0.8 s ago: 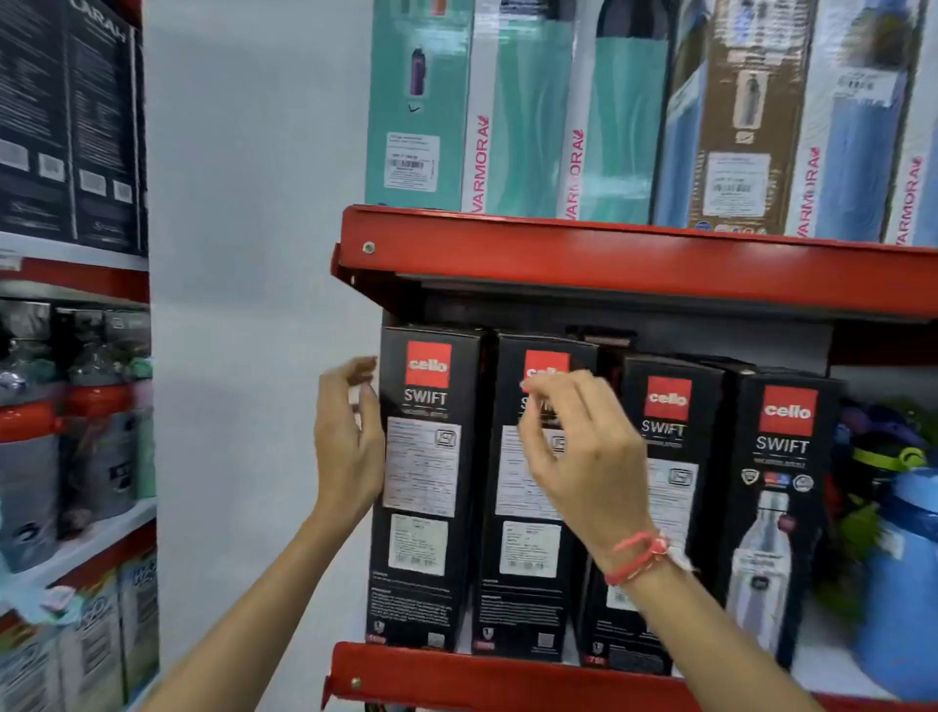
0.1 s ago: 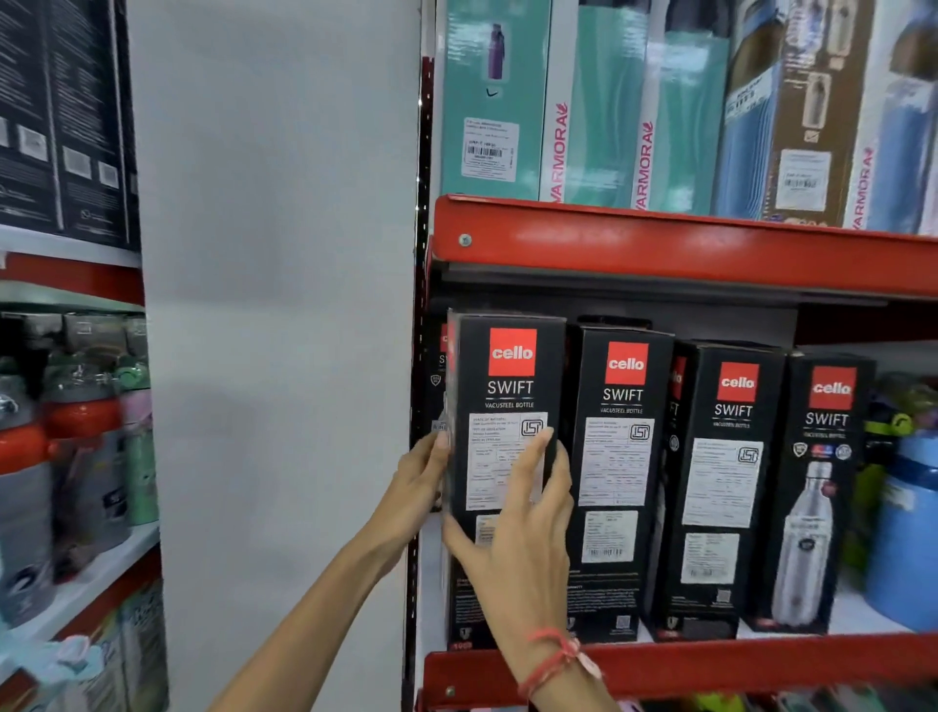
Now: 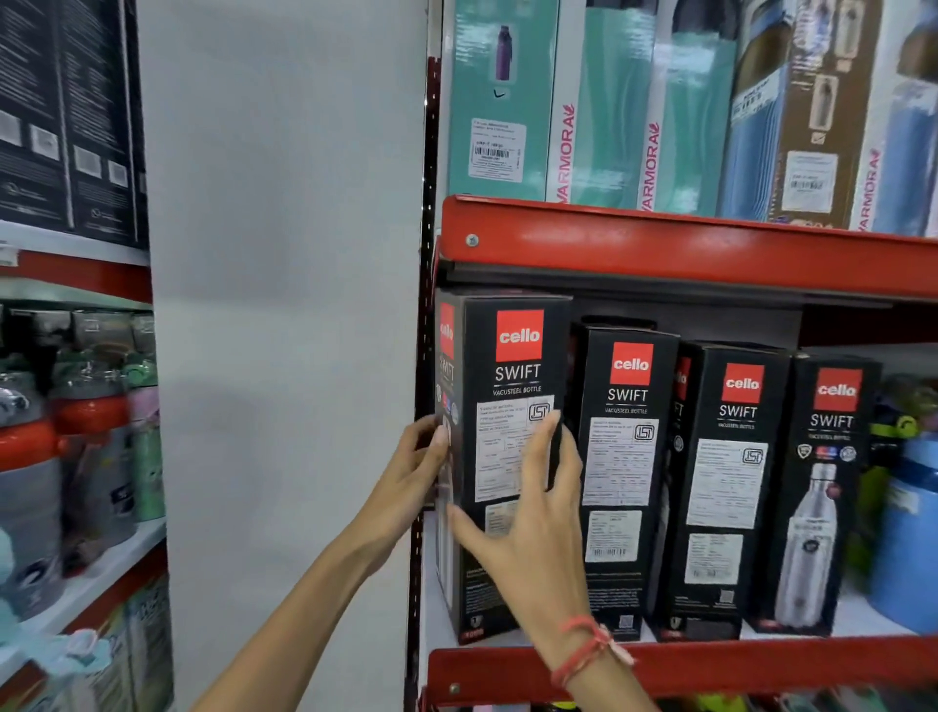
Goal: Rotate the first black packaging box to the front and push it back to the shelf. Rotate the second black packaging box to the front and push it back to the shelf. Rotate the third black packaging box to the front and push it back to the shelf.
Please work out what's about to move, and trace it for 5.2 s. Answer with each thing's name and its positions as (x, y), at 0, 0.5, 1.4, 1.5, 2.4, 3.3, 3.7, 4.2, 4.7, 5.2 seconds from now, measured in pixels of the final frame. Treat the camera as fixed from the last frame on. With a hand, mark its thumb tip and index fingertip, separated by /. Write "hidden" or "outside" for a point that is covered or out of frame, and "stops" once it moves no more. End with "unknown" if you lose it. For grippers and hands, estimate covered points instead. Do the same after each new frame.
black Cello Swift bottle box: (620, 484) (620, 484) (620, 484) (620, 485) (684, 501) (620, 481) stops
black Cello Swift bottle box: (723, 492) (723, 492) (723, 492) (723, 492) (723, 492) (723, 492) (723, 492) (748, 491) (787, 515) (746, 481)
left hand: (448, 433)/(452, 417) (477, 485)/(433, 389) (498, 498)/(450, 432) (496, 494)/(451, 434) (685, 561)/(623, 443) (623, 499)/(558, 423) (624, 500)/(568, 432) (666, 488)/(638, 418) (821, 563)/(731, 426) (750, 505)/(691, 410)
right hand: (441, 504)/(560, 408) (504, 505)/(550, 367) (578, 442)/(638, 397) (578, 442)/(665, 397) (737, 504)/(779, 365) (643, 434)/(666, 363) (697, 445)/(706, 412) (710, 482)/(813, 388) (838, 524)/(876, 376) (765, 467)/(790, 362)

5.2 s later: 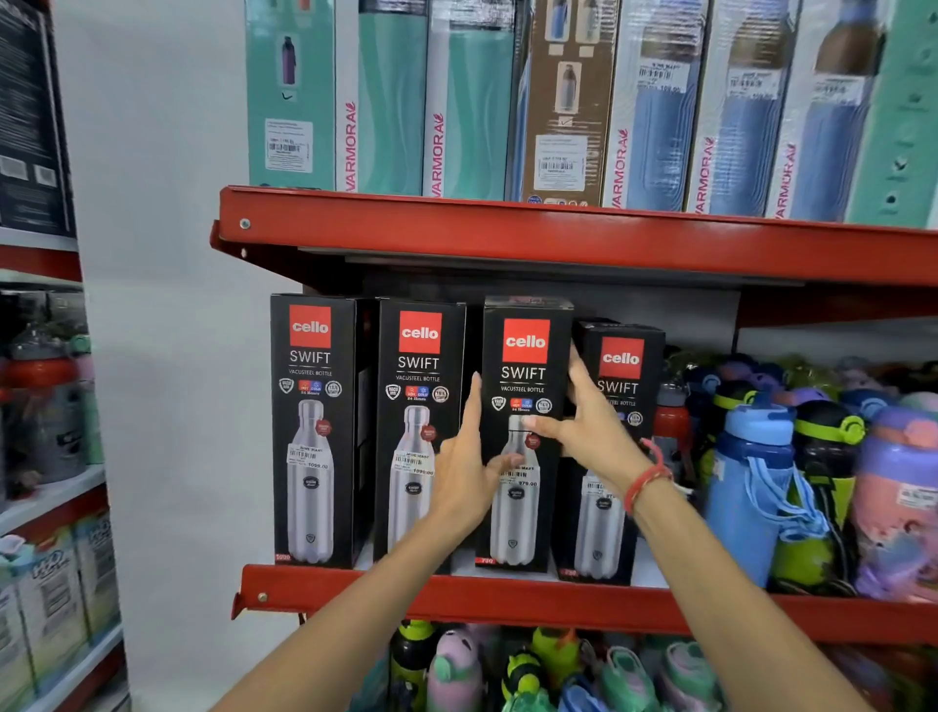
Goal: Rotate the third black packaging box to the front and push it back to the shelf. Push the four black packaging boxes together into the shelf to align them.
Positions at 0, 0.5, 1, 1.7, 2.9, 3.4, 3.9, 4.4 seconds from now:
left hand: (519, 459)/(473, 373) (497, 463)/(471, 382) (392, 423)/(398, 389) (210, 458)/(254, 424) (319, 486)/(365, 472) (331, 495)/(369, 488) (491, 487)/(475, 471) (454, 508)/(472, 492)
right hand: (525, 424)/(564, 331) (519, 416)/(565, 356) (445, 381)/(460, 338) (294, 468)/(345, 422) (478, 481)/(458, 474) (490, 485)/(466, 482) (534, 487)/(554, 463) (546, 504)/(552, 469)

